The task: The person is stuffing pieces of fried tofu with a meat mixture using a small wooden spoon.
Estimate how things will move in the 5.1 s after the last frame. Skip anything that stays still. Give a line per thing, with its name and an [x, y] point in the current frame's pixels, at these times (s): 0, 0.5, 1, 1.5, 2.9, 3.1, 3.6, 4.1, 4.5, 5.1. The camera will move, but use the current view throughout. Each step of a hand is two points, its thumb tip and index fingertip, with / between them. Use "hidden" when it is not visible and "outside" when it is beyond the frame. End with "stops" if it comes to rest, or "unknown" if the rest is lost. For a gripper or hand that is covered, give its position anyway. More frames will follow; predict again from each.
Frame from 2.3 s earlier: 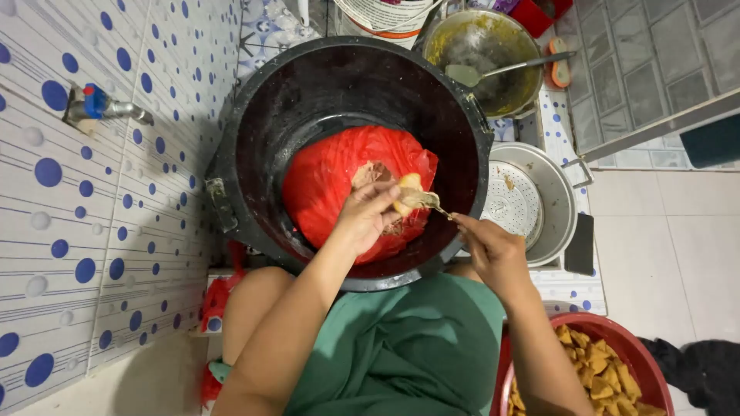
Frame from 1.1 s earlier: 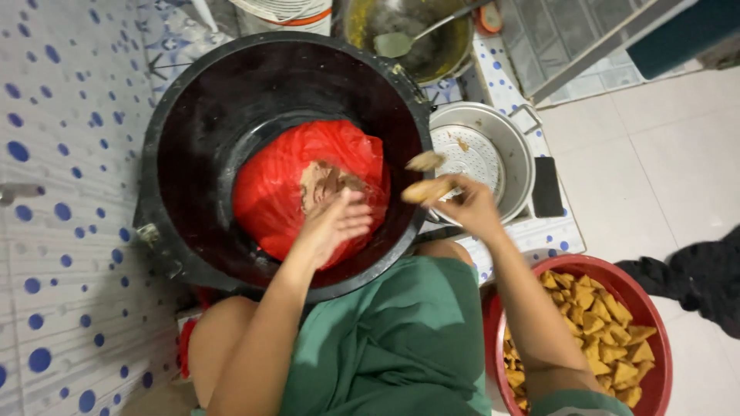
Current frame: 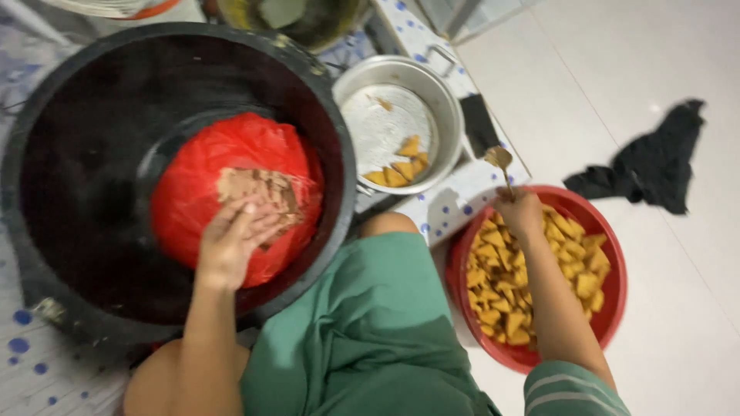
small spoon: [503, 169] [510, 226] [526, 230] [407, 185] [251, 164] [241, 166] [251, 153] [234, 159] hidden hidden
fried tofu piece: hidden hidden hidden [375, 233] [240, 204] [231, 207] [237, 212] [197, 207] [178, 201] [176, 197]
left hand: [252, 206]/[256, 197] [246, 217]/[251, 209] [249, 222]/[252, 214] [332, 249]/[326, 221] [238, 217]/[233, 210] [231, 220]/[231, 212] [222, 214]/[221, 200] [190, 217]/[190, 200] [174, 210]/[166, 194] [172, 206]/[166, 190]
right hand: [492, 201]/[497, 191] [479, 244]/[489, 244] [492, 235]/[496, 235] [379, 225]/[375, 216] [261, 209]/[251, 203] [244, 221]/[241, 202] [250, 206]/[247, 195] [266, 180]/[262, 171] [285, 199]/[278, 191] [310, 186]/[306, 182]

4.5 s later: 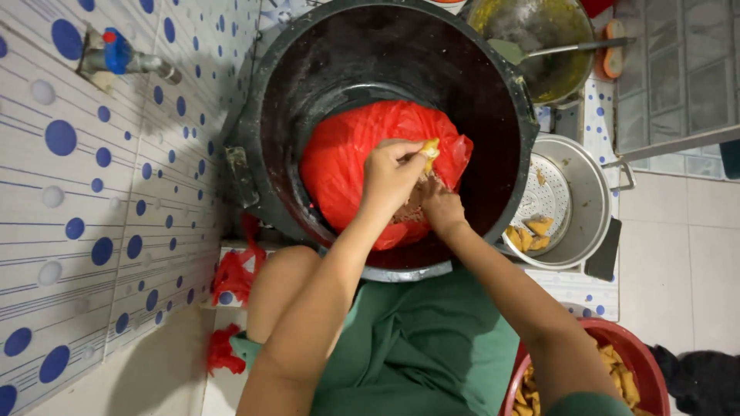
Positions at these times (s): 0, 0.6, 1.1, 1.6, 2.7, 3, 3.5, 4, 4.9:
small spoon: hidden hidden hidden hidden [460, 180] [459, 186] [461, 196] [486, 194] [483, 201]
fried tofu piece: [429, 153] [433, 149] [432, 147] [431, 147] [446, 179] [445, 181] [439, 177] [444, 161] [450, 177]
left hand: [423, 158]/[422, 142] [427, 154]/[426, 139] [427, 153]/[428, 138] [426, 150]/[425, 136] [442, 172]/[441, 165] [442, 175]/[442, 171] [428, 174]/[429, 172] [439, 162]/[433, 153] [450, 177]/[442, 166]
right hand: [432, 197]/[430, 188] [443, 199]/[439, 194] [428, 194]/[427, 184] [416, 200]/[414, 196] [479, 216]/[478, 197] [479, 216]/[476, 201] [477, 227]/[477, 213] [504, 230]/[502, 214] [512, 234]/[503, 220]

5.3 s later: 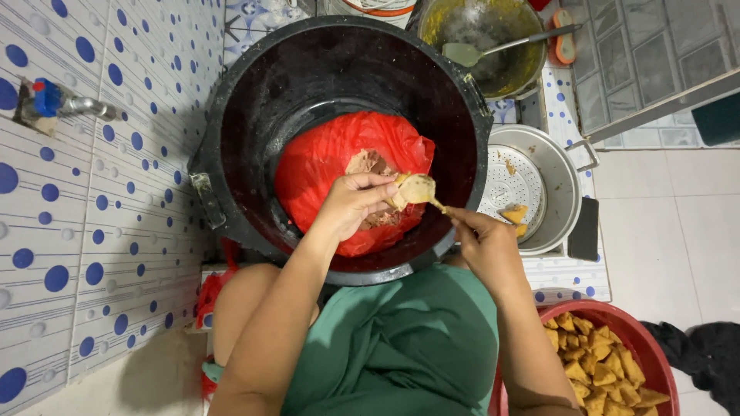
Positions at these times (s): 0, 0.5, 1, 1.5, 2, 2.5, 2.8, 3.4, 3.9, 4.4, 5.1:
small spoon: [428, 196] [420, 201] [443, 198] [435, 165] [410, 180] [391, 192] [381, 198] [407, 170] [400, 190] [439, 183] [419, 198]
fried tofu piece: [399, 191] [396, 183] [394, 179] [395, 181] [376, 164] [368, 159] [362, 158] [374, 171] [376, 174] [373, 165] [387, 178]
left hand: [396, 187]/[394, 180] [388, 176]/[390, 174] [387, 173]/[388, 166] [389, 178]/[389, 169] [374, 160]/[369, 151] [363, 156]/[360, 147] [358, 155]/[355, 149] [368, 160]/[367, 159] [367, 170]/[366, 173] [365, 156]/[362, 158] [379, 167]/[377, 165]
right hand: [456, 222]/[445, 211] [444, 233]/[438, 218] [464, 229]/[457, 214] [465, 195]/[453, 180] [395, 193]/[395, 195] [386, 203]/[387, 205] [386, 204]/[378, 200] [425, 198]/[419, 184] [419, 217]/[413, 202] [455, 214]/[450, 198] [450, 221]/[437, 210]

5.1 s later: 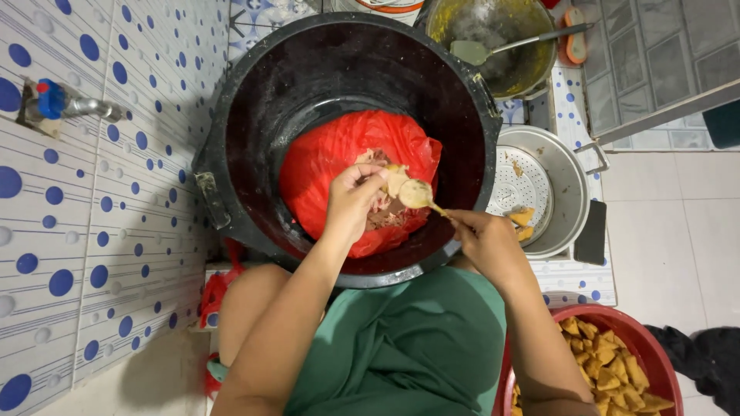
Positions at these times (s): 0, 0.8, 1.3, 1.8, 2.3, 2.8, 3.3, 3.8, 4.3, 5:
small spoon: [427, 201] [448, 172] [438, 199] [427, 205] [421, 222] [444, 187] [444, 210] [571, 195] [544, 199] [576, 330]
fried tofu piece: [394, 180] [411, 203] [403, 192] [397, 190] [393, 181] [416, 218] [426, 237] [551, 216] [540, 219] [537, 217]
left hand: [387, 169]/[385, 167] [406, 192]/[406, 188] [398, 184]/[397, 180] [394, 177]/[391, 174] [386, 171]/[383, 170] [417, 208]/[417, 203] [433, 221]/[437, 226] [402, 182]/[401, 177] [407, 184]/[406, 178] [400, 187]/[403, 179]
right hand: [458, 225]/[445, 214] [454, 208]/[456, 188] [454, 225]/[446, 216] [443, 233]/[438, 221] [441, 244]/[434, 233] [441, 225]/[448, 197] [446, 248]/[450, 226] [552, 218]/[564, 217] [532, 229]/[550, 227] [551, 353]/[570, 344]

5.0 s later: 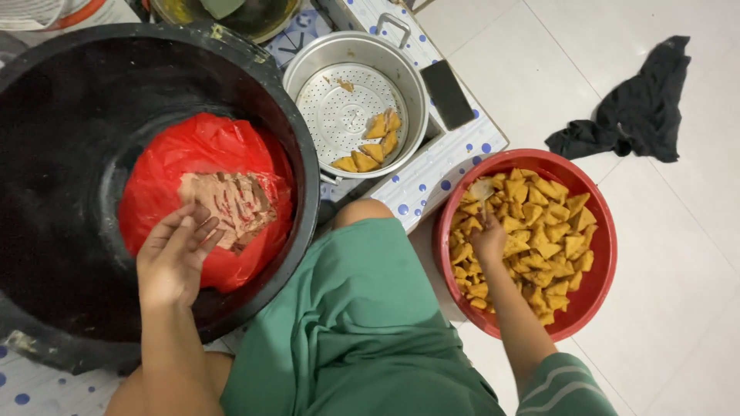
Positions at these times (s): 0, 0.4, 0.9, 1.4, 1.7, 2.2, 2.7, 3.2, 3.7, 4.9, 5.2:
small spoon: [482, 196] [484, 206] [407, 152] [215, 150] [214, 149] [199, 161] [188, 159] [167, 158] hidden hidden hidden
fried tofu piece: hidden hidden [373, 203] [203, 215] [197, 213] [194, 220] [191, 223] [176, 221] [128, 214] [118, 210] [119, 211]
left hand: [186, 220]/[189, 209] [187, 226]/[188, 214] [291, 244]/[284, 218] [219, 232]/[185, 208] [205, 231]/[181, 211] [186, 231]/[182, 207] [176, 232]/[172, 220] [166, 233]/[164, 223] [125, 226]/[124, 216] [119, 223]/[117, 212] [120, 223]/[116, 213]
right hand: [473, 230]/[484, 211] [472, 227]/[491, 208] [372, 207]/[382, 182] [202, 223]/[208, 194] [205, 216]/[210, 186] [210, 220]/[201, 184] [204, 214]/[207, 192] [188, 206]/[195, 189] [276, 192]/[270, 185] [245, 231]/[242, 216] [232, 249]/[232, 234]

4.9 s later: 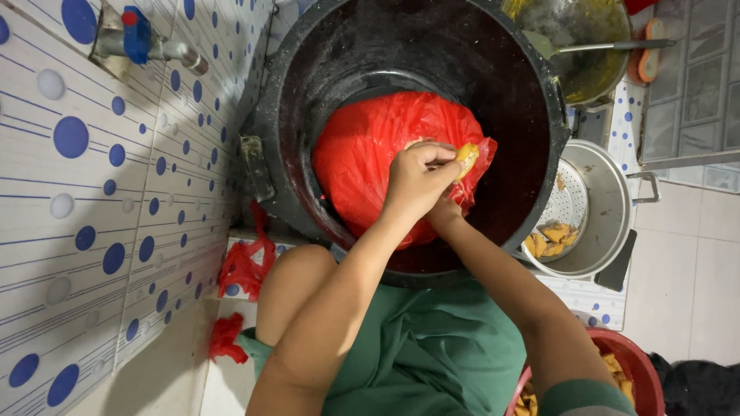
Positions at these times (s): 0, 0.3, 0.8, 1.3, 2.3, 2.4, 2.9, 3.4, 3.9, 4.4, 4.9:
small spoon: hidden hidden [484, 195] [502, 190] [487, 204] [498, 202] [501, 211] [487, 225] [512, 219] [506, 235] [498, 228]
fried tofu piece: [466, 157] [463, 157] [447, 149] [471, 181] [459, 169] [454, 156] [478, 179] [480, 194] [488, 207] [480, 188] [490, 198]
left hand: [459, 166]/[458, 155] [456, 166]/[454, 155] [440, 153]/[437, 144] [474, 179]/[465, 173] [448, 167]/[446, 171] [448, 155]/[442, 156] [476, 182]/[463, 175] [474, 197]/[466, 190] [490, 209]/[487, 192] [480, 188]/[476, 167] [485, 204]/[483, 184]
right hand: [421, 216]/[424, 202] [421, 226]/[423, 213] [508, 224]/[492, 211] [510, 234]/[502, 212] [509, 245]/[503, 221] [509, 247]/[508, 222] [530, 251]/[516, 235] [522, 262]/[507, 245] [550, 256]/[534, 240] [541, 274]/[529, 256] [538, 263]/[523, 247]

